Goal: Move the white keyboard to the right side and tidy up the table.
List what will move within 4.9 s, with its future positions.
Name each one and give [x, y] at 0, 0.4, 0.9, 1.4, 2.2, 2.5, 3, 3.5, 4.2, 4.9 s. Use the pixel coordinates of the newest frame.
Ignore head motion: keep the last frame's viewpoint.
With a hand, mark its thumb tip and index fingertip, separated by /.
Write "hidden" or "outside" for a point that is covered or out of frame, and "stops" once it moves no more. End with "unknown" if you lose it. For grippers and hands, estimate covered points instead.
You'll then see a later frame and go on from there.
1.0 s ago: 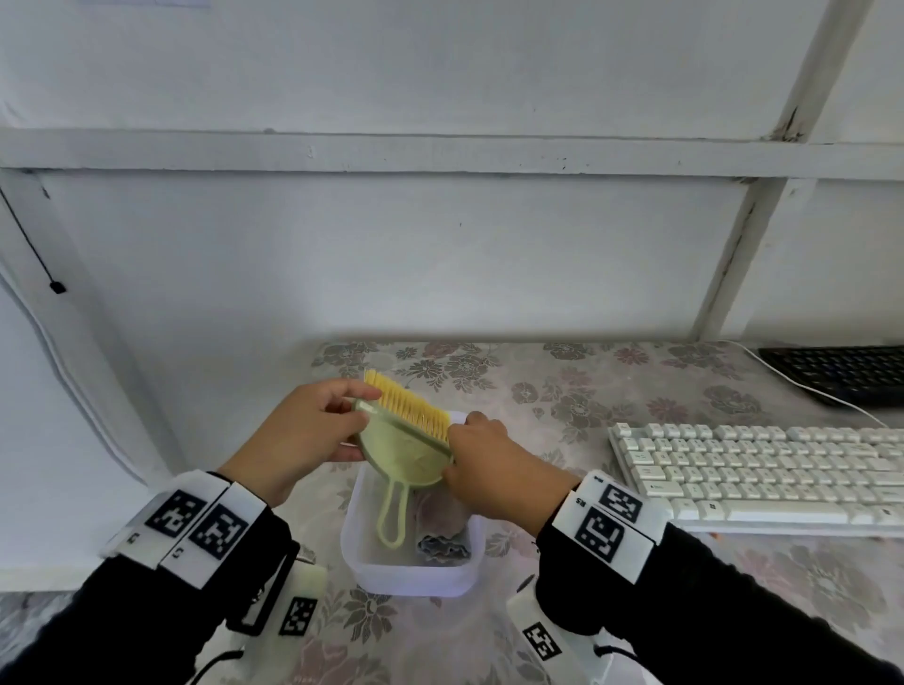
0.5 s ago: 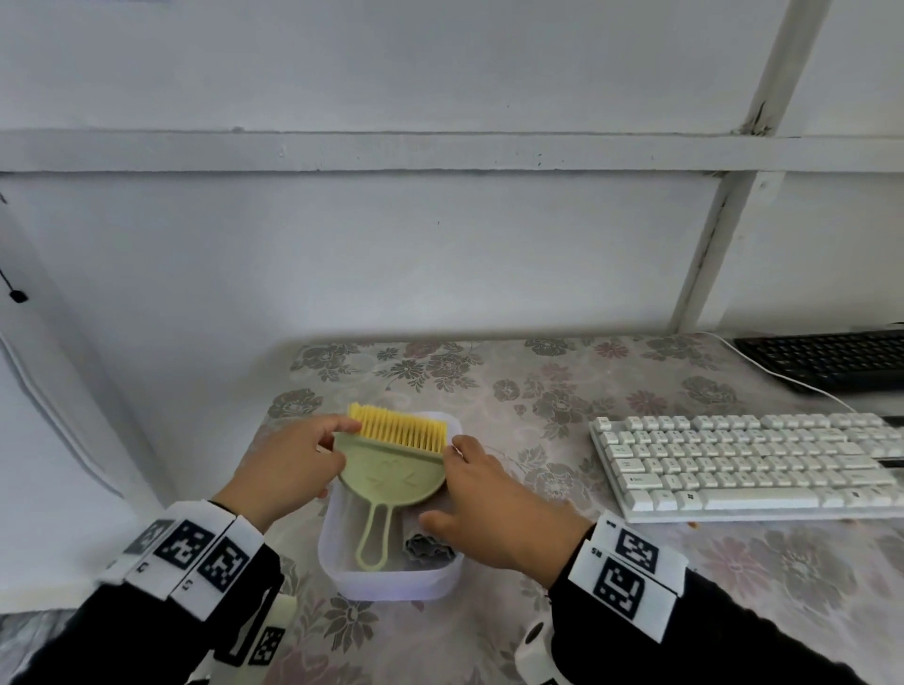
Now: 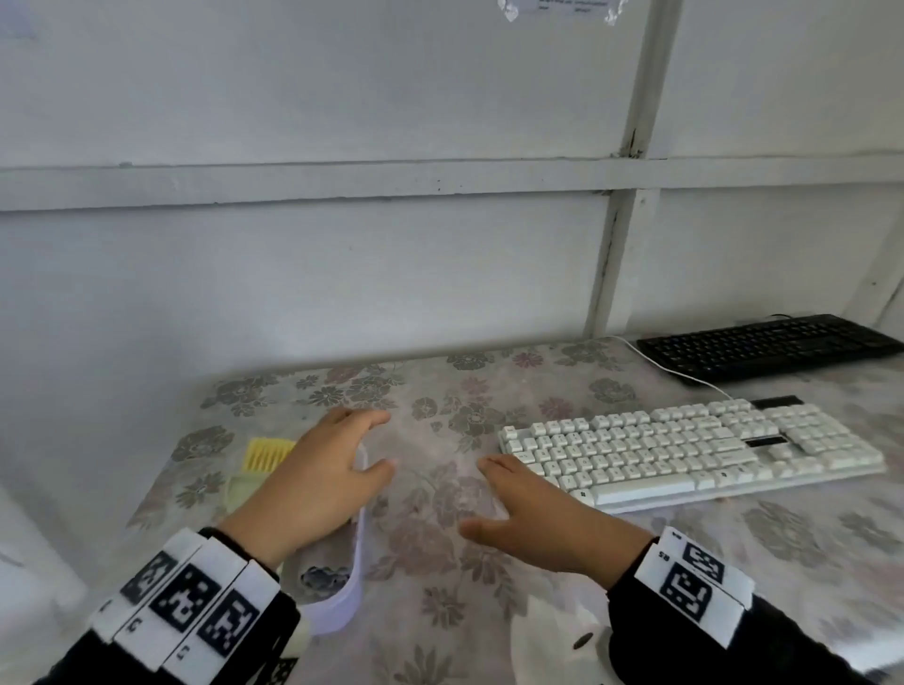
white keyboard: [692, 452] [692, 452] [683, 453] [672, 454] [575, 434] [550, 417] [538, 388] [536, 379] stops
left hand: [399, 451]/[398, 400] [552, 475]/[514, 411] [621, 523]/[536, 432] [572, 512]/[525, 439] [475, 490]/[425, 437] [454, 472]/[413, 429] [449, 431]/[415, 402] [449, 411]/[426, 392] [479, 412]/[443, 384] [302, 622]/[237, 495]
right hand: [452, 515]/[470, 443] [739, 471]/[752, 419] [859, 484]/[848, 414] [839, 477]/[831, 439] [710, 442]/[708, 419] [679, 422]/[673, 401] [650, 389]/[652, 370] [641, 381]/[648, 363] [645, 402]/[635, 367] [370, 584]/[371, 490]

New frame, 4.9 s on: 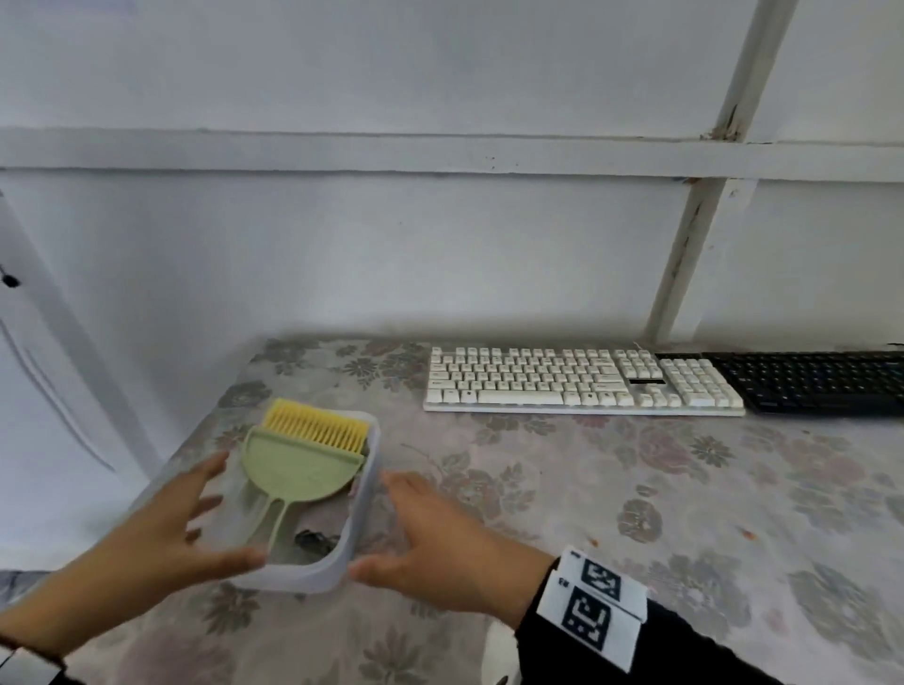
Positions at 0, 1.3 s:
green hand brush with yellow bristles: [299, 462] [357, 359]
translucent plastic tub: [301, 508] [363, 395]
left hand: [268, 583]/[245, 451] [338, 407]/[318, 358]
right hand: [345, 560]/[370, 469] [367, 397]/[387, 372]

